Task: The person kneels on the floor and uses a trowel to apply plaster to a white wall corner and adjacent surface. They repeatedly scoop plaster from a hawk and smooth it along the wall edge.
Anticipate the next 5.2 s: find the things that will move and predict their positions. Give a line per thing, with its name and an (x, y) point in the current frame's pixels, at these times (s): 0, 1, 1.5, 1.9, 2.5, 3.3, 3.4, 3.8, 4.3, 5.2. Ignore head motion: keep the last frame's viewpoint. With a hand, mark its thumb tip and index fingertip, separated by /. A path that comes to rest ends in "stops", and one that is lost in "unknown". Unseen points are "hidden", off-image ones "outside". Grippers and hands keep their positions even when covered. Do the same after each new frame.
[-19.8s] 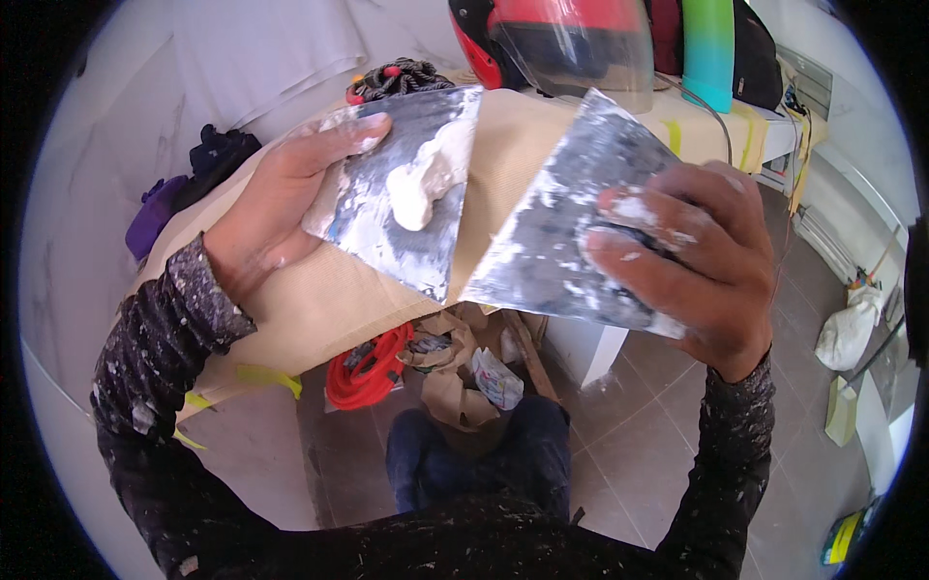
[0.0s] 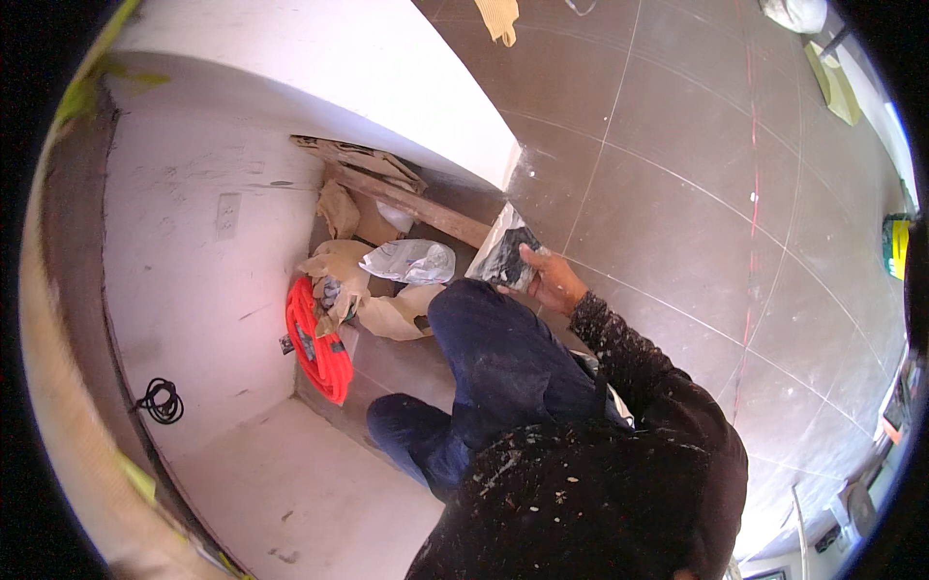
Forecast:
plaster-smeared metal scraper with black grip: (505, 251) (516, 497) (511, 422) (424, 426) (472, 154) outside outside outside outside outside
flat metal plate loaded with plaster: hidden (364, 498) (337, 488) (319, 440) (335, 303) (385, 307) (386, 306) (389, 310) stops
right hand: (526, 243)/(510, 242) (510, 504)/(493, 499) (540, 437)/(477, 425) (505, 460)/(406, 449) (492, 198)/(462, 152) (429, 14)/outside (448, 16)/outside outside outside outside

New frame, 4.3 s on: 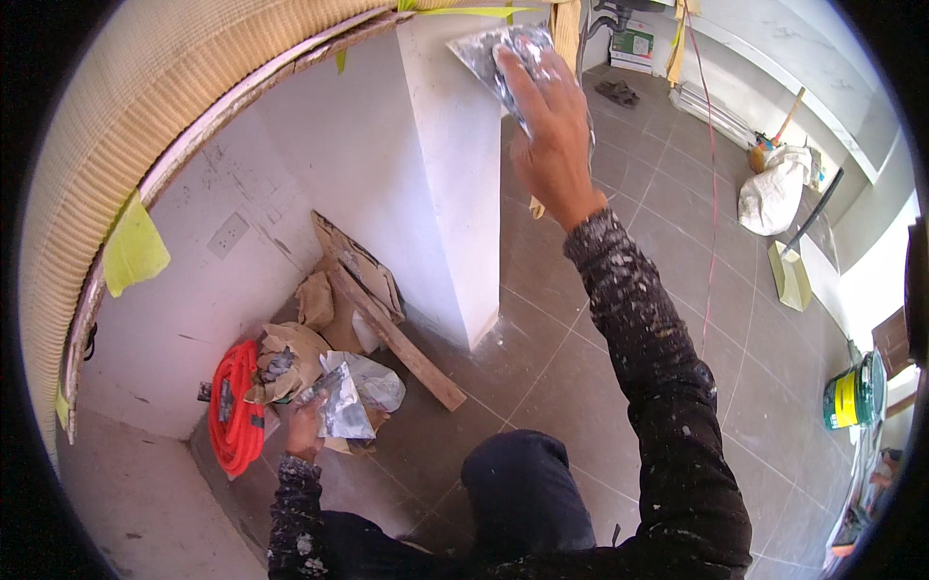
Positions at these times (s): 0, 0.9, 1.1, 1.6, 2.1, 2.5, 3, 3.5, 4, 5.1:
plaster-smeared metal scraper with black grip: (508, 65) (504, 57) (514, 153) (487, 63) (500, 80) (427, 141) (464, 93) (476, 198) (495, 65) (507, 214)
right hand: (530, 121)/(500, 61) (522, 108)/(498, 51) (525, 189)/(507, 137) (511, 118)/(478, 57) (513, 135)/(490, 76) (451, 176)/(393, 143) (507, 116)/(443, 65) (494, 227)/(459, 194) (513, 125)/(496, 62) (520, 234)/(500, 195)

